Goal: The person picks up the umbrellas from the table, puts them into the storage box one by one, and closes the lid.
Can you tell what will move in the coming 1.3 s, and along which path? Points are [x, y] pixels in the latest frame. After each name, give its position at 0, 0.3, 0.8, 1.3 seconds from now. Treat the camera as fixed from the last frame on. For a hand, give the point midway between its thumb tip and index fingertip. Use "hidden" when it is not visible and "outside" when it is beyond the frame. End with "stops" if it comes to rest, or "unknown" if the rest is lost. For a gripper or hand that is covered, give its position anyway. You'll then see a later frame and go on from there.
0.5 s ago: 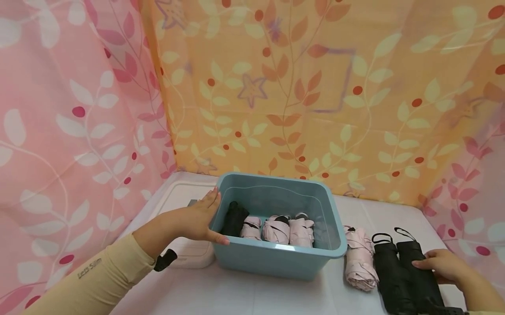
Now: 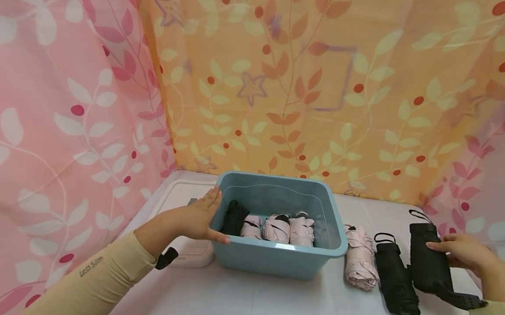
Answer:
black folded umbrella in sleeve: hidden hidden [383, 197] [340, 183]

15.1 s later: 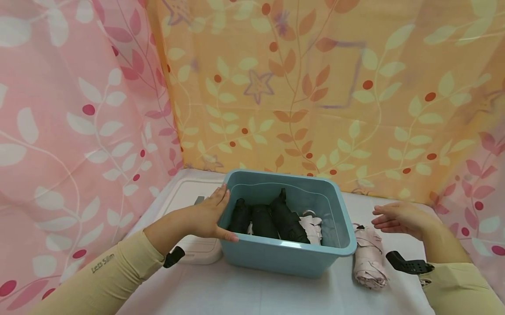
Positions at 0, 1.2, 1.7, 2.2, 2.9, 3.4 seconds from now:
pale pink folded umbrella: [369, 257] [369, 257] [364, 259] [366, 260] [384, 205] hidden
right hand: [374, 213] [376, 251] [364, 252] [364, 251] [386, 199] unknown

